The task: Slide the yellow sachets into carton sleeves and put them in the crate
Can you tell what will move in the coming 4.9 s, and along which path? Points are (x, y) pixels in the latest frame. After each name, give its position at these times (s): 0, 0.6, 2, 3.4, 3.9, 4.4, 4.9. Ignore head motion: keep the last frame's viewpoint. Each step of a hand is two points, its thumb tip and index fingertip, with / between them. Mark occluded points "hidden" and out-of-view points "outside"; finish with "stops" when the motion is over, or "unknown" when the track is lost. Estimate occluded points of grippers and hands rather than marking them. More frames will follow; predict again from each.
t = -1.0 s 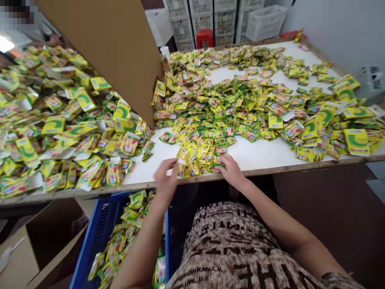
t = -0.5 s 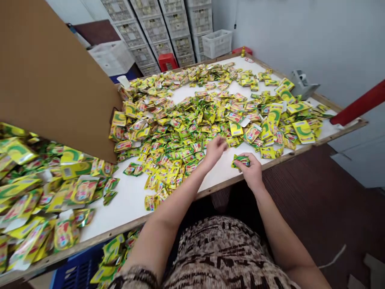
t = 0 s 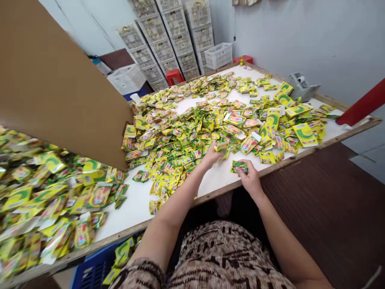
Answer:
bunch of green-yellow sachets: (239, 167) (219, 168) hidden hidden hidden hidden hidden
yellow carton sleeve: (221, 149) (210, 168) (206, 180) hidden hidden hidden hidden
bunch of yellow sachets: hidden hidden hidden (213, 158) (211, 175) (220, 175) (237, 166)
left hand: (223, 155)/(222, 149) (216, 172)/(211, 169) (204, 175)/(204, 169) unknown
right hand: (236, 166)/(238, 163) (219, 167)/(221, 170) (207, 174)/(207, 171) (214, 155)/(213, 154) (210, 177)/(211, 177) (219, 174)/(223, 174) (234, 167)/(234, 165)

